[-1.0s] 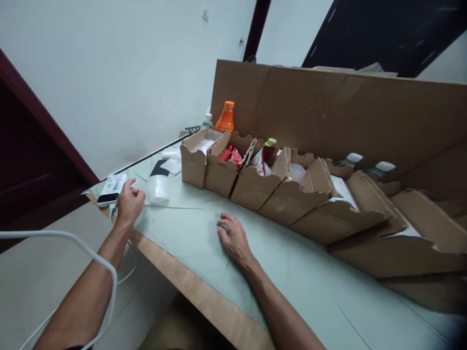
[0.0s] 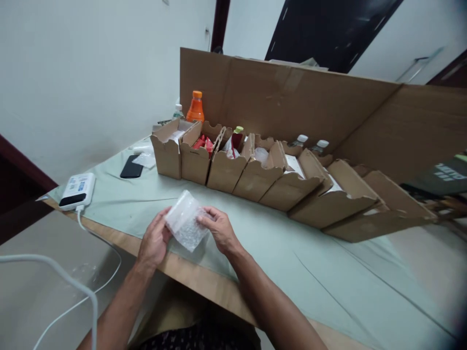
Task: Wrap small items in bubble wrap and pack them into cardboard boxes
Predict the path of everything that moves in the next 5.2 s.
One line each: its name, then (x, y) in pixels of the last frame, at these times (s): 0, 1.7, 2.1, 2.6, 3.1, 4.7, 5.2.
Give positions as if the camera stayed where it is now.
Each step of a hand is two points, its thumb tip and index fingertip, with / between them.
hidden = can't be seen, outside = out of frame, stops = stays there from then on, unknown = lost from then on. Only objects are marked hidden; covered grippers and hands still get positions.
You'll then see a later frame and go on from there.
cardboard box with red snack packets: (387, 209) (387, 209) (387, 209) (387, 209) (387, 209) (387, 209) (379, 218)
bubble wrap sheet: (188, 221) hidden (136, 171) stops
right hand: (196, 216)/(196, 211) (213, 211)/(214, 213) (215, 210)/(213, 213) (211, 215)/(209, 215) (212, 245)/(210, 230) (228, 259)/(226, 244) (407, 230)/(393, 215)

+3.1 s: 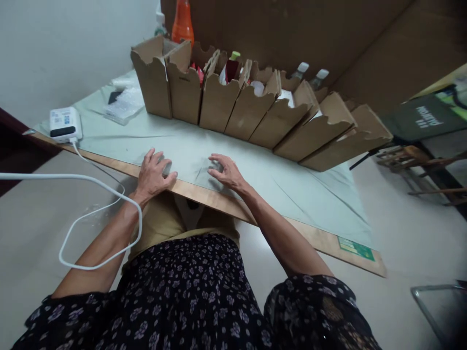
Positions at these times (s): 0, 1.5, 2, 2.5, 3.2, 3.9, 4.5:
cardboard box with red snack packets: (358, 138) (358, 138) (355, 142) (363, 158) (356, 171) stops
bubble wrap sheet: hidden hidden hidden hidden hidden (315, 170) (240, 168)
right hand: (209, 170)/(207, 160) (222, 178)/(221, 168) (374, 146)/(369, 135) (373, 165)/(367, 170) (361, 163)/(350, 160) (369, 163)/(365, 176) (258, 161)/(257, 165)

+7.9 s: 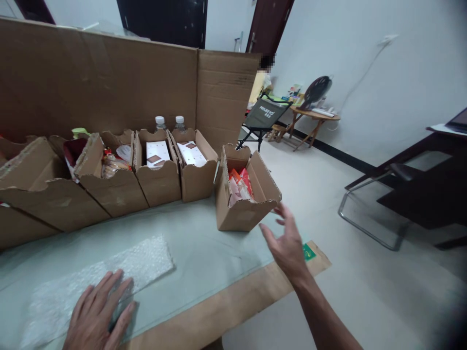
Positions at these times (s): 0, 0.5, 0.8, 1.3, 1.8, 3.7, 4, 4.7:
cardboard box with red snack packets: (243, 192) (240, 198) (229, 204) (224, 202) (247, 193) (182, 175) stops
left hand: (124, 305)/(131, 282) (124, 303)/(129, 282) (125, 302)/(130, 282) (126, 303)/(130, 282) (127, 302)/(131, 282) (124, 300)/(131, 285) (121, 300)/(128, 286) (58, 328)/(77, 302)
right hand: (261, 220)/(275, 200) (253, 213)/(254, 218) (224, 217)/(224, 222) (212, 218)/(214, 220) (267, 203)/(262, 208) unknown

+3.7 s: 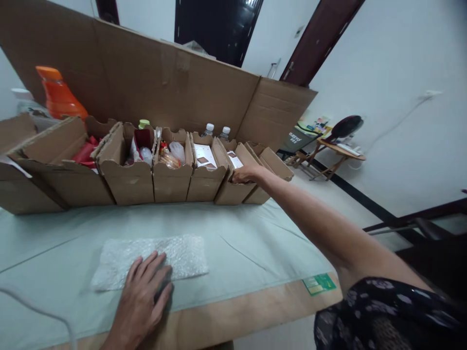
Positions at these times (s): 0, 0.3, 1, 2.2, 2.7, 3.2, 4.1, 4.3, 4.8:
bubble wrap sheet: hidden hidden (151, 280) (149, 294) outside (151, 274) stops
bubble wrap sheet: hidden hidden hidden hidden hidden hidden hidden (215, 151) (155, 243)
left hand: (165, 282)/(171, 270) (162, 281)/(170, 270) (143, 287)/(145, 271) (106, 300)/(126, 278) outside/(122, 304) (97, 255)/(86, 242) (146, 277)/(153, 257) (145, 276)/(151, 255) (139, 287)/(147, 253)

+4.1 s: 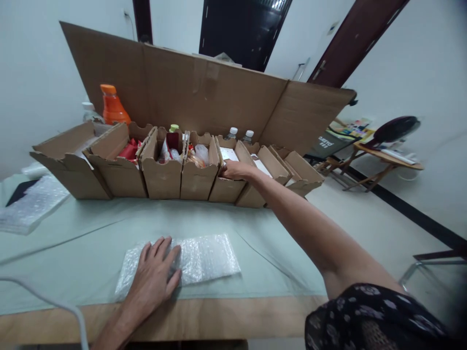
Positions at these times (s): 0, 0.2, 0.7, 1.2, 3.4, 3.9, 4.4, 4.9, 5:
bubble wrap sheet: hidden (241, 153) (180, 236) (193, 251) (182, 257) (182, 257) hidden hidden hidden
bubble wrap sheet: (202, 153) (202, 153) (202, 153) (202, 153) (199, 150) (182, 212) (178, 267) (179, 272) (183, 278)
left hand: (172, 265)/(178, 249) (172, 263)/(177, 246) (177, 265)/(179, 241) (171, 265)/(174, 238) (187, 273)/(192, 251) (175, 272)/(137, 228) (136, 278)/(136, 272) (137, 293)/(128, 284) (136, 289)/(120, 290)

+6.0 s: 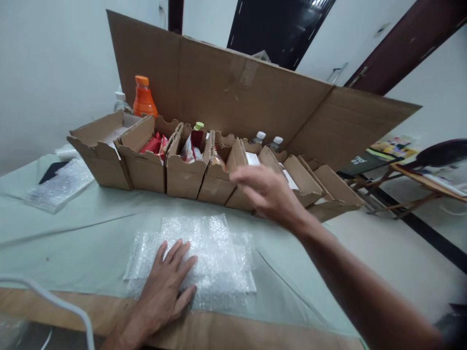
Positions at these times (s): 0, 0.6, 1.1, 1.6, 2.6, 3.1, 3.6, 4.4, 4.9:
bubble wrap sheet: hidden (198, 148) (226, 238) (191, 293) (198, 261) (212, 269) stops
bubble wrap sheet: hidden hidden hidden hidden hidden hidden hidden (188, 286) (175, 287)
left hand: (186, 280)/(196, 261) (190, 277)/(196, 259) (181, 288)/(161, 238) (175, 281)/(169, 247) (174, 267)/(184, 249) (183, 269)/(192, 253) (185, 270)/(191, 252) (170, 308)/(180, 256) (179, 276)/(174, 265)
right hand: (236, 183)/(224, 185) (199, 142)/(202, 145) (251, 227)/(249, 252) (232, 301)/(229, 283) (221, 252)/(216, 238) (170, 144)/(169, 150) (142, 154)/(143, 154) (215, 269)/(210, 264) (232, 281)/(222, 269)

